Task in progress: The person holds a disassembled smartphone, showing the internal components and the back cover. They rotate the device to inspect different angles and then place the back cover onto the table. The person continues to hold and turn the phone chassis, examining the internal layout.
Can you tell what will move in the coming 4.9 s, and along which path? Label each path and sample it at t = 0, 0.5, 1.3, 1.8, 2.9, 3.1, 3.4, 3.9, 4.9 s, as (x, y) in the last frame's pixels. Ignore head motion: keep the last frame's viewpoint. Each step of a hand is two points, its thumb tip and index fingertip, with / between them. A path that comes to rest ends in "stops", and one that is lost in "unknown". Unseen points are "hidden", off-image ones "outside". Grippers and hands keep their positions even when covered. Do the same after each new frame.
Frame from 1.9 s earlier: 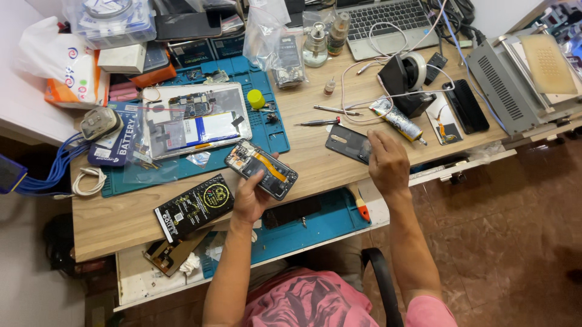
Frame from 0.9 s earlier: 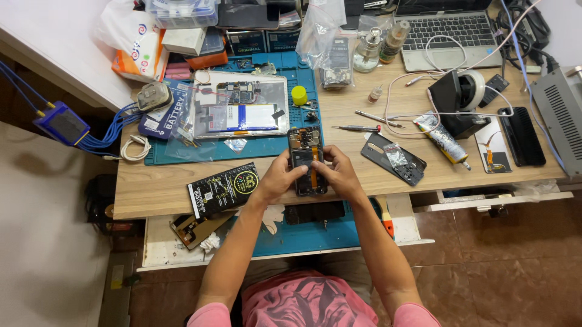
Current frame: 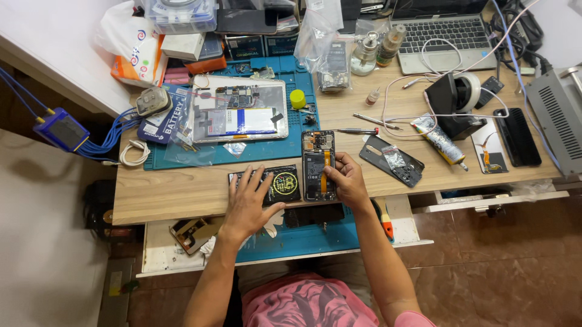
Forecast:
disassembled smartphone chassis: (319, 165) (319, 166) (294, 157) (290, 159) (311, 146) (310, 151) (302, 160) (305, 168) (305, 169)
left hand: (286, 204)/(272, 175) (300, 182)/(293, 158) (273, 165)/(303, 150) (269, 156)/(302, 150) (307, 162)/(298, 138) (303, 160)/(287, 141) (299, 163)/(302, 156) (304, 170)/(306, 164) (305, 171)/(307, 167)
right hand: (324, 167)/(325, 157) (324, 168)/(325, 156) (297, 179)/(299, 155) (339, 165)/(327, 154) (319, 162)/(319, 148) (320, 162)/(317, 151) (313, 168)/(309, 159) (326, 150)/(323, 140) (313, 143)/(314, 137)

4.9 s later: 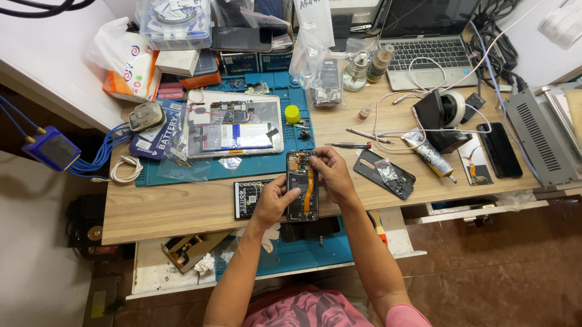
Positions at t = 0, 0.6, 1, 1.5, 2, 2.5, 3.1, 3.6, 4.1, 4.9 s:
disassembled smartphone chassis: (302, 185) (302, 186) (301, 184) (296, 178) (292, 177) (288, 173) (287, 171) (295, 179) (301, 188) (303, 192)
left hand: (302, 187)/(304, 183) (303, 188)/(303, 185) (301, 187)/(302, 181) (294, 183)/(294, 174) (292, 182)/(285, 167) (288, 186)/(288, 162) (285, 173)/(292, 163) (294, 180)/(301, 168) (308, 188)/(307, 168) (307, 198)/(309, 175)
right hand: (309, 159)/(311, 153) (291, 161)/(314, 130) (307, 156)/(306, 151) (302, 182)/(304, 175) (296, 186)/(300, 180) (285, 184)/(290, 174) (279, 188)/(287, 174) (301, 184)/(294, 170) (310, 185)/(300, 159) (310, 180)/(303, 157)

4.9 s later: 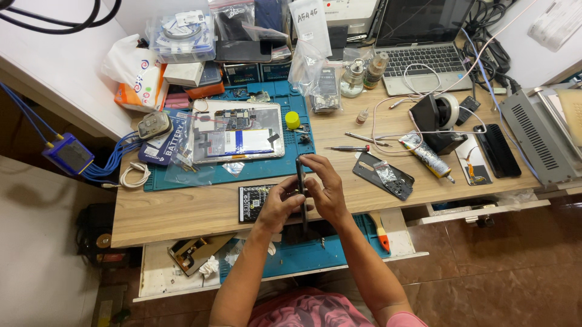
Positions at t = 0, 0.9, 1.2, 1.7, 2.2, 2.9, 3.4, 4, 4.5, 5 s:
left hand: (306, 196)/(308, 175) (308, 197)/(309, 175) (307, 199)/(306, 171) (308, 207)/(305, 173) (309, 208)/(306, 173) (310, 206)/(308, 173) (309, 205)/(307, 172) (310, 205)/(306, 170) (303, 195)/(303, 170) (299, 189)/(307, 173)
right hand: (307, 178)/(301, 156) (302, 173)/(304, 153) (297, 182)/(302, 153) (297, 191)/(299, 157) (298, 192)/(299, 159) (298, 191)/(298, 159) (299, 189)/(300, 162) (299, 190)/(299, 164) (305, 195)/(295, 170) (312, 201)/(296, 169)

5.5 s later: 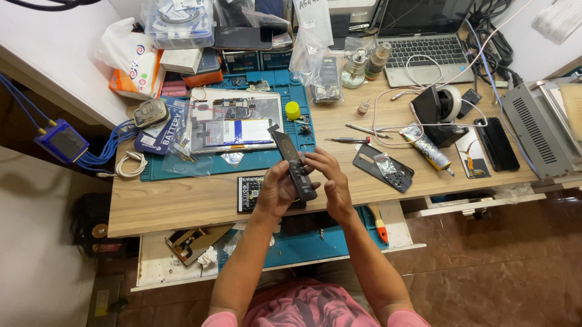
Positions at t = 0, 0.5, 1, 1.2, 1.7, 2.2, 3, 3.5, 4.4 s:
disassembled smartphone chassis: (294, 164) (292, 159) (288, 156) (288, 157) (286, 158) (284, 158) stops
left hand: (288, 163)/(302, 156) (281, 152)/(301, 148) (275, 149)/(299, 147) (274, 149)/(298, 147) (270, 152)/(299, 148) (270, 151)/(296, 147) (272, 153)/(297, 148) (267, 153)/(296, 147) (264, 156)/(289, 147)
right hand: (333, 184)/(304, 157) (325, 197)/(299, 164) (302, 184)/(301, 167) (301, 185)/(299, 168) (301, 184)/(306, 177) (299, 185)/(301, 175) (300, 187)/(301, 183) (306, 184)/(306, 181) (308, 182)/(311, 176)

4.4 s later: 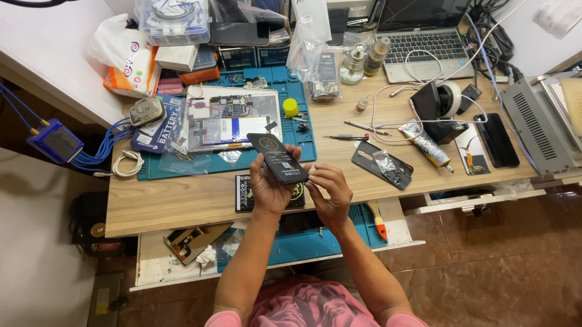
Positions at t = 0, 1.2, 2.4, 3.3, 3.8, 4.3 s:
disassembled smartphone chassis: (278, 159) (291, 165) (279, 171) (278, 164) stops
left hand: (262, 154)/(287, 145) (297, 174)/(286, 148) (255, 170)/(297, 151) (256, 164)/(299, 146) (253, 160)/(296, 141) (257, 167)/(299, 148)
right hand: (306, 181)/(308, 175) (301, 183)/(293, 163) (295, 215)/(294, 183) (295, 206)/(298, 184) (290, 202)/(292, 188) (287, 192)/(295, 153)

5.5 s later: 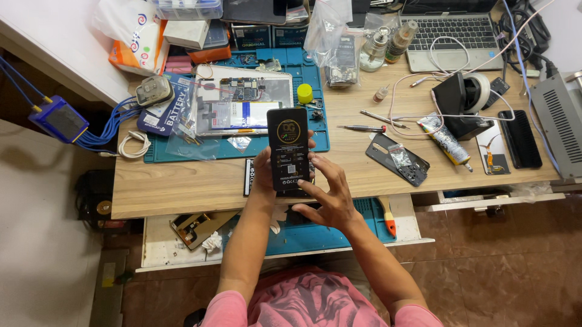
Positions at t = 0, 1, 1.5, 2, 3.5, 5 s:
right hand: (291, 207)/(298, 183) (294, 209)/(299, 188) (299, 197)/(311, 158) (290, 215)/(291, 183) (297, 190)/(301, 184) (284, 202)/(294, 167)

